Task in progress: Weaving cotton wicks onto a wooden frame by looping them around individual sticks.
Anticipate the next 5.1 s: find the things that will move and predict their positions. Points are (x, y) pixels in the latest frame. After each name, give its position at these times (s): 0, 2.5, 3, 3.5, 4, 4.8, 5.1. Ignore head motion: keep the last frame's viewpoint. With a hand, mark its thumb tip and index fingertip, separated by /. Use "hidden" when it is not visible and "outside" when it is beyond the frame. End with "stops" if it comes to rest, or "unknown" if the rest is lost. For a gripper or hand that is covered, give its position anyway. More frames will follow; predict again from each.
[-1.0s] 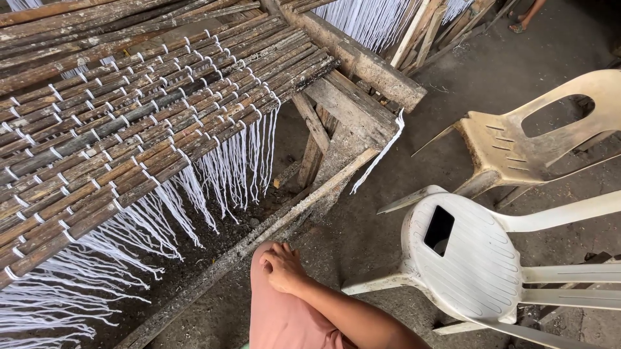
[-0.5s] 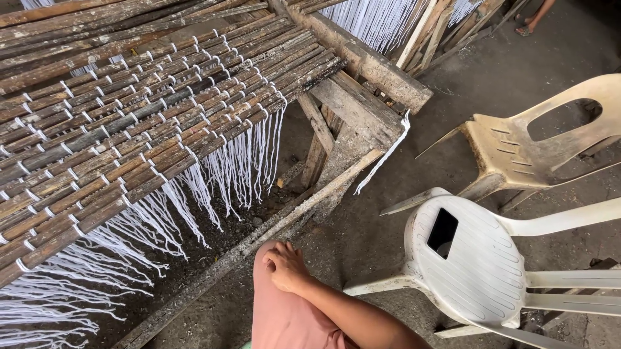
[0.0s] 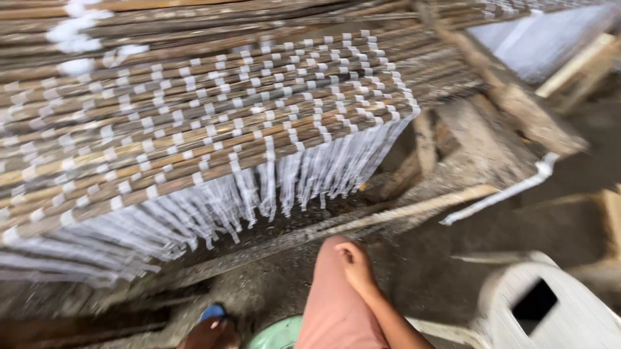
long wooden stick: hidden (230, 156) (217, 183) (231, 192) (233, 181) (235, 177) (235, 183)
bundle of white cotton wicks: hidden (153, 253) (133, 265) (164, 238) (167, 230) (187, 222) (195, 220)
left hand: (236, 335)/(232, 324) (114, 232)/(146, 188) (113, 249)/(133, 252) (154, 215)/(191, 202) (157, 203)/(179, 232) (191, 218)/(200, 218) (202, 227)/(205, 221)
right hand: (347, 255)/(336, 248) (348, 146)/(338, 135) (293, 176)/(272, 168) (265, 187)/(252, 176) (263, 183)/(250, 171) (269, 179)/(262, 171) (226, 222)/(216, 223)

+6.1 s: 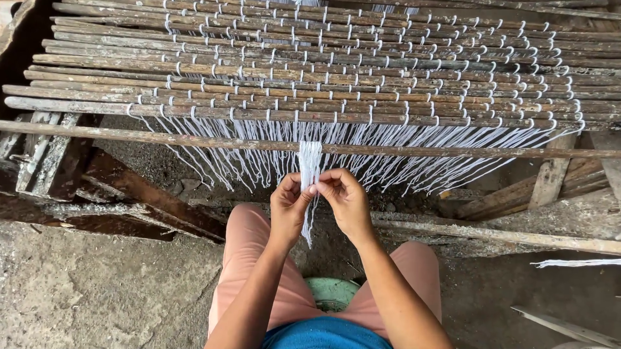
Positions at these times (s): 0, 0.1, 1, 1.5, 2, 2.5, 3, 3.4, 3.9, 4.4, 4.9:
bundle of white cotton wicks: (310, 169) (309, 168) (302, 166) (291, 165) (284, 162) (279, 160) (277, 161) (277, 160) (293, 159) (299, 159) (299, 159)
left hand: (317, 183)/(314, 178) (316, 184)/(315, 179) (316, 174)/(312, 174) (300, 172)/(299, 171) (298, 170)/(297, 170) (288, 169)/(288, 171) (288, 168)/(287, 170) (290, 170)/(288, 171) (304, 168)/(304, 169) (303, 168)/(308, 171) (301, 169)/(303, 166)
right hand: (318, 181)/(320, 176) (319, 181)/(320, 177) (317, 169)/(317, 160) (336, 159)/(330, 156) (377, 180)/(362, 145) (426, 158)/(411, 155) (537, 158)/(532, 163) (565, 158)/(559, 166) (404, 211)/(401, 221) (309, 163)/(306, 158) (314, 159)/(314, 155)

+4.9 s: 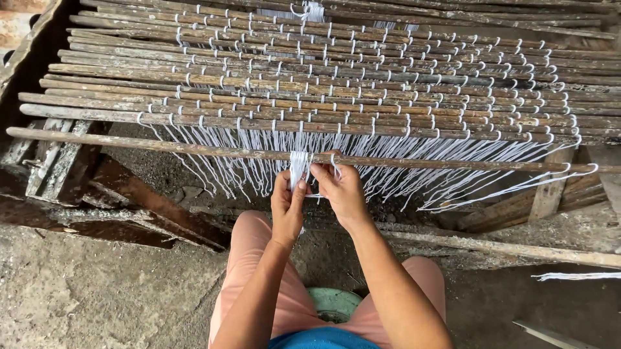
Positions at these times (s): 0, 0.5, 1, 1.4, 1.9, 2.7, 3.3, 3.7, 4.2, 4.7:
bundle of white cotton wicks: (300, 171) (297, 170) (296, 171) (278, 172) (275, 172) (290, 173) (287, 173) (284, 171) (300, 172) (298, 173)
left hand: (301, 181)/(304, 178) (302, 179)/(312, 177) (304, 180)/(315, 176) (288, 187)/(295, 187) (288, 181)/(296, 178) (301, 182)/(299, 168) (297, 171)/(289, 171) (300, 177)/(292, 179) (303, 178)/(301, 181) (303, 177)/(301, 183)
right hand: (314, 171)/(315, 167) (343, 162)/(341, 156) (332, 169)/(325, 174) (409, 176)/(399, 183) (502, 178)/(485, 188) (467, 199)/(445, 210) (323, 219)/(321, 228) (299, 181)/(298, 174) (331, 175)/(331, 166) (324, 189)/(323, 176)

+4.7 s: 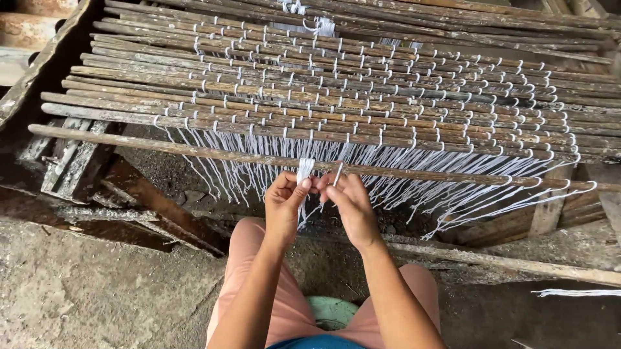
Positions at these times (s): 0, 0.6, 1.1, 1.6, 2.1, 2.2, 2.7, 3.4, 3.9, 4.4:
bundle of white cotton wicks: (305, 174) (305, 174) (307, 172) (288, 171) (284, 169) (283, 168) (286, 167) (291, 172) (294, 174) (284, 175)
left hand: (309, 179)/(307, 184) (312, 181)/(311, 186) (304, 175)/(312, 179) (291, 169)/(299, 172) (289, 178)/(291, 173) (290, 176)/(292, 174) (292, 177)/(295, 177) (291, 175)/(297, 186) (292, 180)/(300, 181) (277, 175)/(287, 175)
right hand: (329, 191)/(329, 179) (312, 175)/(311, 176) (331, 170)/(330, 169) (343, 173)/(341, 170) (424, 184)/(414, 194) (450, 185)/(435, 199) (460, 186)/(421, 195) (359, 239)/(361, 243) (291, 181)/(294, 174) (324, 178)/(319, 180)

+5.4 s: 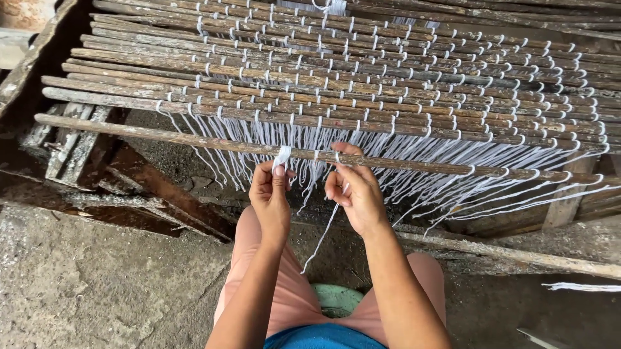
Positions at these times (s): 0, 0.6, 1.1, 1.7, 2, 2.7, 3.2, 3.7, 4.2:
bundle of white cotton wicks: (282, 161) (279, 159) (282, 161) (288, 163) (288, 162) (285, 164) (285, 164) (263, 158) (266, 158)
left hand: (278, 167)/(284, 166) (281, 164)/(288, 167) (283, 166)/(288, 170) (287, 173)/(285, 172) (284, 174)/(284, 175) (277, 173)/(280, 169) (286, 174)/(291, 174) (258, 162)/(264, 165) (268, 165)/(274, 167)
right hand: (340, 163)/(338, 152) (417, 172)/(395, 180) (394, 187)/(368, 197) (304, 188)/(303, 188) (292, 170)/(292, 164) (293, 168)/(292, 159) (287, 173)/(287, 168) (328, 162)/(324, 145) (364, 163)/(344, 169)

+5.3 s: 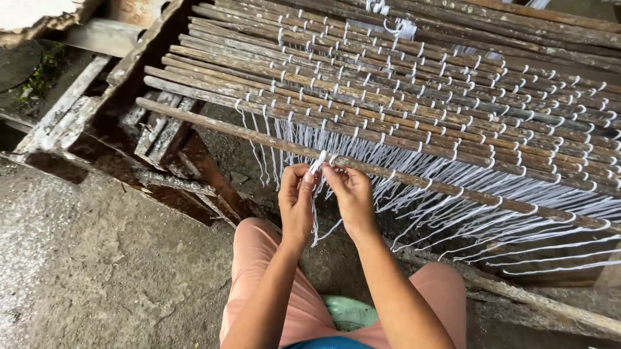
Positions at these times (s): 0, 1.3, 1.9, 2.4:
bundle of white cotton wicks: (316, 167) (291, 153) stops
left hand: (305, 172)/(313, 177) (274, 151)/(279, 153) (284, 161)/(290, 162) (285, 167)/(291, 164)
right hand: (322, 171)/(323, 159) (338, 169)/(321, 175) (349, 177)/(319, 192) (327, 222)/(332, 223)

